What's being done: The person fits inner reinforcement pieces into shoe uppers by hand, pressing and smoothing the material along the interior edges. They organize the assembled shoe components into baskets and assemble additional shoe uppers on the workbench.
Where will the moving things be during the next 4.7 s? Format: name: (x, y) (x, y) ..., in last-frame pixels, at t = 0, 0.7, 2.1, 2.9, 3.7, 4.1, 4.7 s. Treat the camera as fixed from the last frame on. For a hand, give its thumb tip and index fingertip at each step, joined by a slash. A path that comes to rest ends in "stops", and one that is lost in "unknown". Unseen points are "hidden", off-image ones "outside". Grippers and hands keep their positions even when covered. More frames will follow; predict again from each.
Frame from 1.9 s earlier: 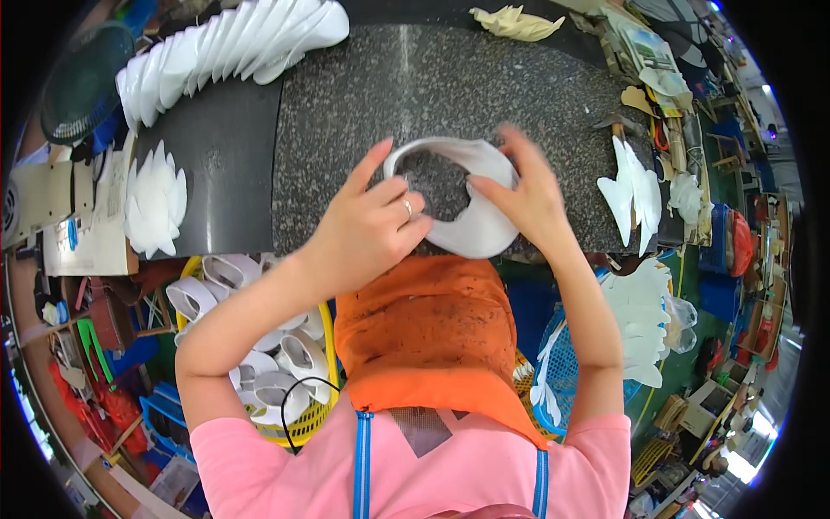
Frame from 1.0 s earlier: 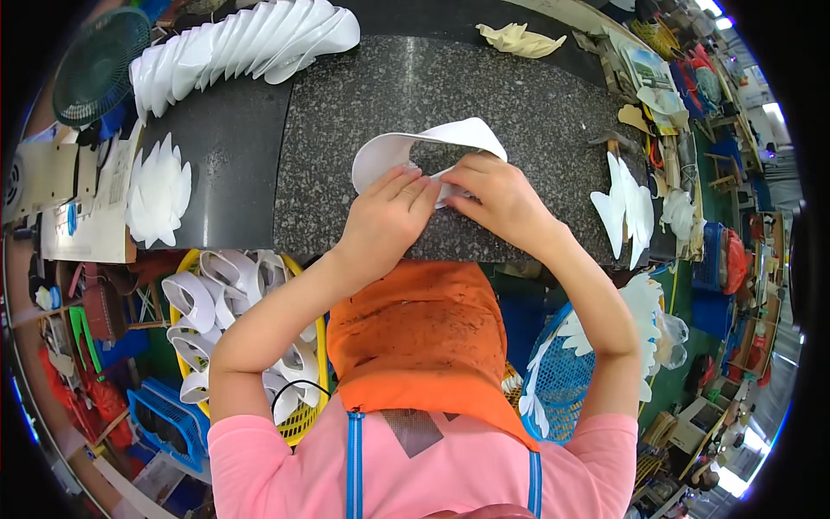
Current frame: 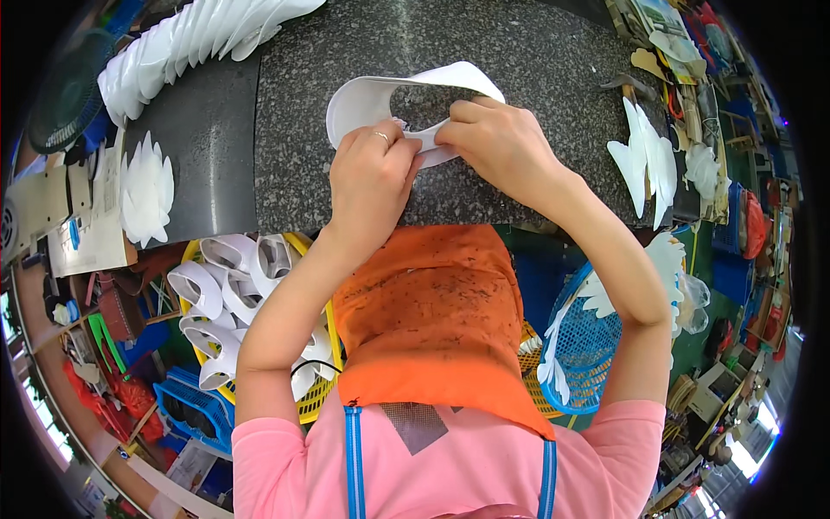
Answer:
white shoe upper with sparkly bow: (409, 106) (417, 114) (422, 141) (519, 139) (522, 114) (445, 102) (456, 133)
left hand: (411, 159)/(413, 140) (413, 162)/(422, 138) (429, 198)/(437, 167) (447, 192)/(461, 167) (460, 182)/(470, 174) (460, 195)/(449, 169) (475, 248)/(470, 230)
right hand: (459, 141)/(449, 136) (457, 161)/(455, 150) (486, 201)/(473, 180) (494, 194)/(489, 180) (497, 193)/(498, 182) (480, 180)/(472, 168) (512, 119)/(499, 137)

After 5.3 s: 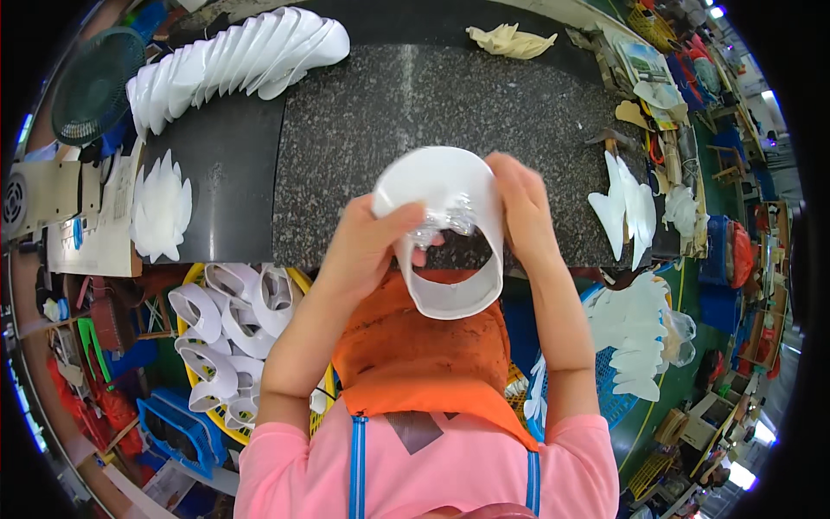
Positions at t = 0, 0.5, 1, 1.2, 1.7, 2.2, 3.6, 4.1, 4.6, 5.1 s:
white shoe upper with sparkly bow: (441, 221) (453, 250) (455, 190) (463, 187) (458, 207) (466, 309) (465, 263) (461, 251) (429, 230) (443, 203)
left hand: (415, 207)/(432, 199) (459, 261)/(460, 251) (400, 259)/(405, 249) (405, 264)/(413, 253) (388, 276)/(406, 266) (423, 241)/(434, 210) (387, 236)/(403, 224) (388, 224)/(394, 210) (392, 269)/(401, 250) (344, 233)/(377, 200)
right hand: (489, 153)/(479, 193) (428, 188)/(469, 187) (465, 256)/(493, 239) (452, 264)/(446, 252) (521, 222)/(535, 171) (440, 242)/(457, 236) (526, 170)/(481, 187) (493, 233)/(486, 226) (529, 175)/(518, 140) (516, 158)/(489, 156)

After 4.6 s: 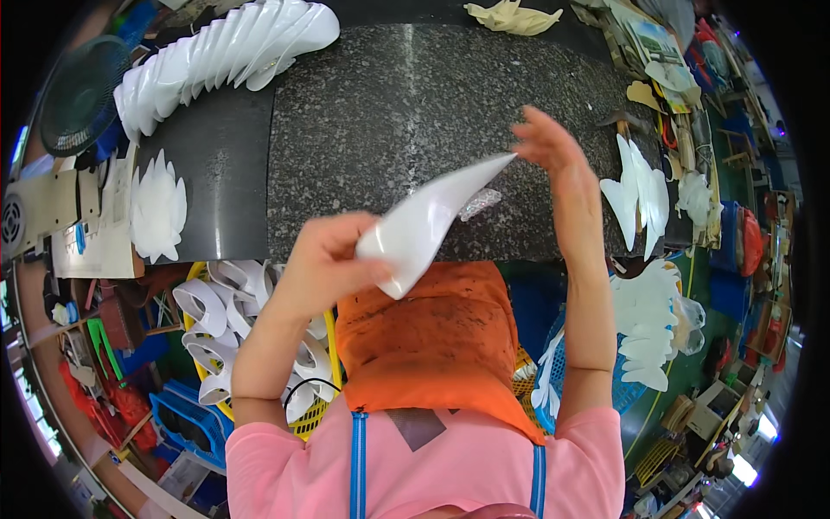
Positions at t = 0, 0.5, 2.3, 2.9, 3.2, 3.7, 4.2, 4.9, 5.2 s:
white shoe upper with sparkly bow: (425, 223) (439, 194) (426, 216) (114, 178) (136, 135) hidden hidden hidden hidden
nested stack of white shoe uppers: (220, 54) (220, 54) (220, 54) (220, 54) (220, 54) (221, 62) (321, 64) (333, 78) (279, 60)
left hand: (387, 267)/(397, 245) (333, 233)/(368, 194) (424, 214)/(418, 201) (103, 169)/(100, 149) (125, 131)/(121, 129) (118, 102)/(131, 108) (248, 74)/(234, 62) unknown
right hand: (533, 162)/(521, 122) (519, 142)/(490, 139) (452, 187)/(450, 129) (368, 113)/(356, 122) (378, 113)/(371, 123) outside/(340, 13) (445, 87)/(448, 70) (490, 69)/(482, 70) (300, 59)/(252, 15)

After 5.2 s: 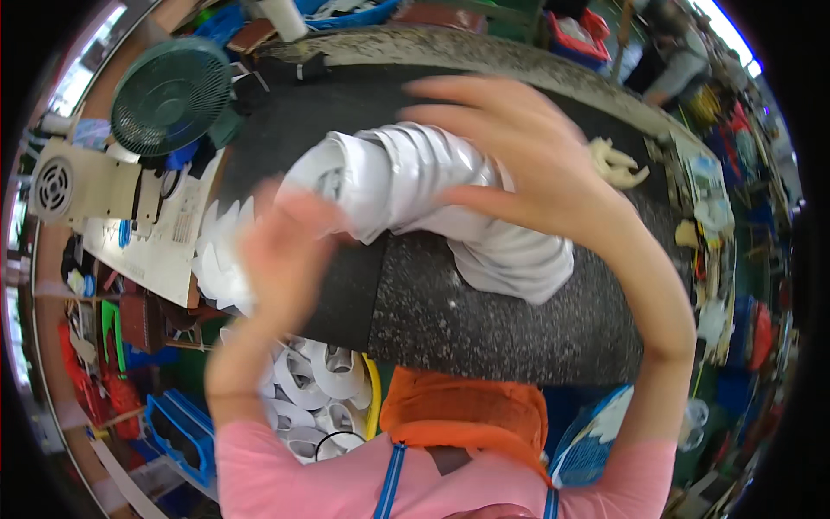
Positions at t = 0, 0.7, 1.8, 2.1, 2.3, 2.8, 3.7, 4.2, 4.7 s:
nested stack of white shoe uppers: (441, 195) (502, 175) (479, 510) outside outside (507, 447) (522, 476) (522, 476) (484, 500)
orange-yellow plastic basket: (530, 460) (530, 460) (530, 460) (530, 460) (530, 460) (530, 460) (530, 460) (532, 470) (478, 480)
white shoe upper: hidden hidden hidden hidden hidden hidden (539, 499) (550, 484) (505, 480)
left hand: (331, 209)/(328, 201) (507, 209)/(503, 193) (477, 514)/(486, 488) outside/(508, 507) outside/(519, 507) (512, 463)/(517, 452) (470, 347)/(472, 341) (540, 376)/(546, 377) (545, 339)/(548, 335)
right hand: (455, 196)/(425, 132) (468, 147)/(488, 126) outside/(483, 517) outside outside (498, 451)/(499, 455) (549, 492)/(546, 495) (485, 445)/(485, 443) (482, 456)/(481, 462)

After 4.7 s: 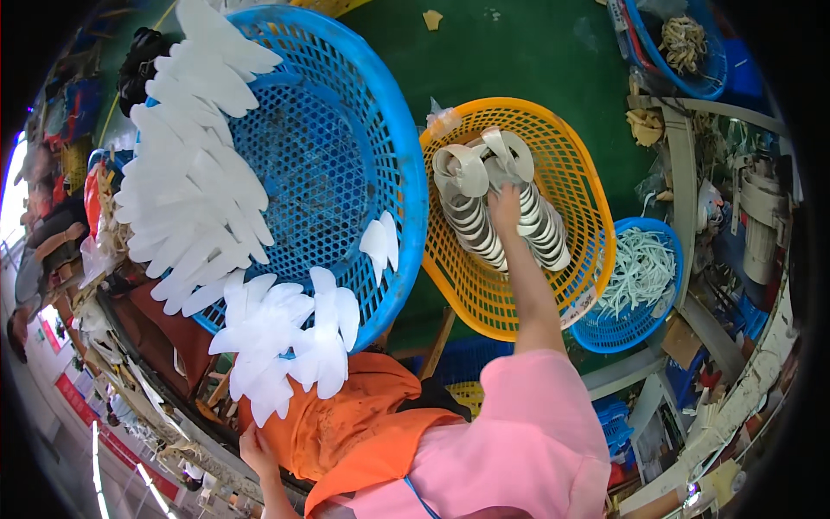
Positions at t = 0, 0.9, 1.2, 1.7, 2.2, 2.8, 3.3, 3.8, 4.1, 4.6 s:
nested stack of white shoe uppers: (538, 223) (521, 199) (521, 199) (521, 199) (521, 199) (521, 199) (521, 206) stops
white shoe upper: (510, 156) (534, 180) (519, 164) (513, 165) (513, 165) hidden hidden hidden hidden hidden
white shoe upper: (460, 170) (460, 170) (460, 170) (468, 165) (480, 182) (511, 169) (499, 167) (495, 163) (496, 156) (500, 159)
right hand: (491, 197)/(503, 185) (523, 207)/(531, 205) (522, 196)/(521, 193) (456, 171)/(463, 158) (505, 203)/(504, 193) (494, 199)/(500, 188) (508, 221)/(508, 218) stops

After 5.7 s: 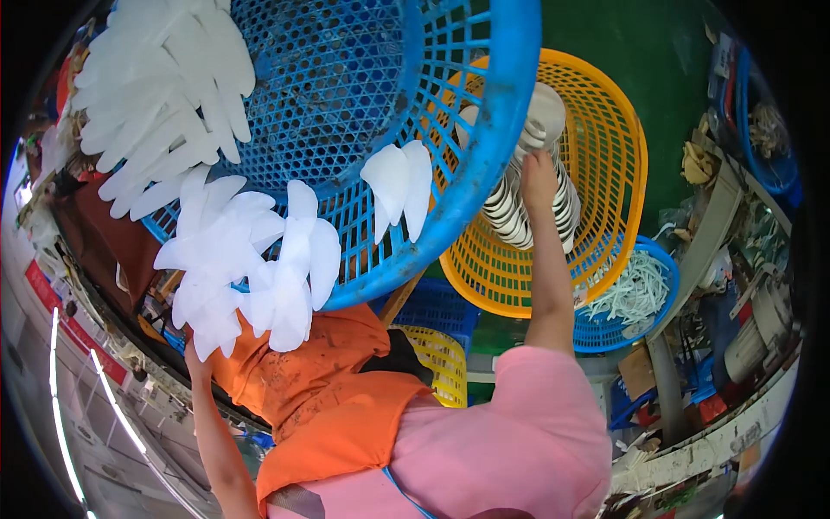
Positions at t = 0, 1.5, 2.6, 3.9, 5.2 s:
nested stack of white shoe uppers: (560, 195) (553, 196) (537, 199) hidden hidden
orange-yellow plastic basket: (545, 184) (545, 184) (545, 184) (533, 129) hidden
left hand: (206, 337)/(202, 327) (202, 337)/(198, 330) (204, 344)/(198, 335) (267, 339)/(258, 334) (350, 357)/(360, 352)
right hand: (527, 162)/(531, 156) (520, 179)/(523, 175) (529, 153)/(535, 151) (451, 125)/(451, 106) (166, 374)/(165, 382)

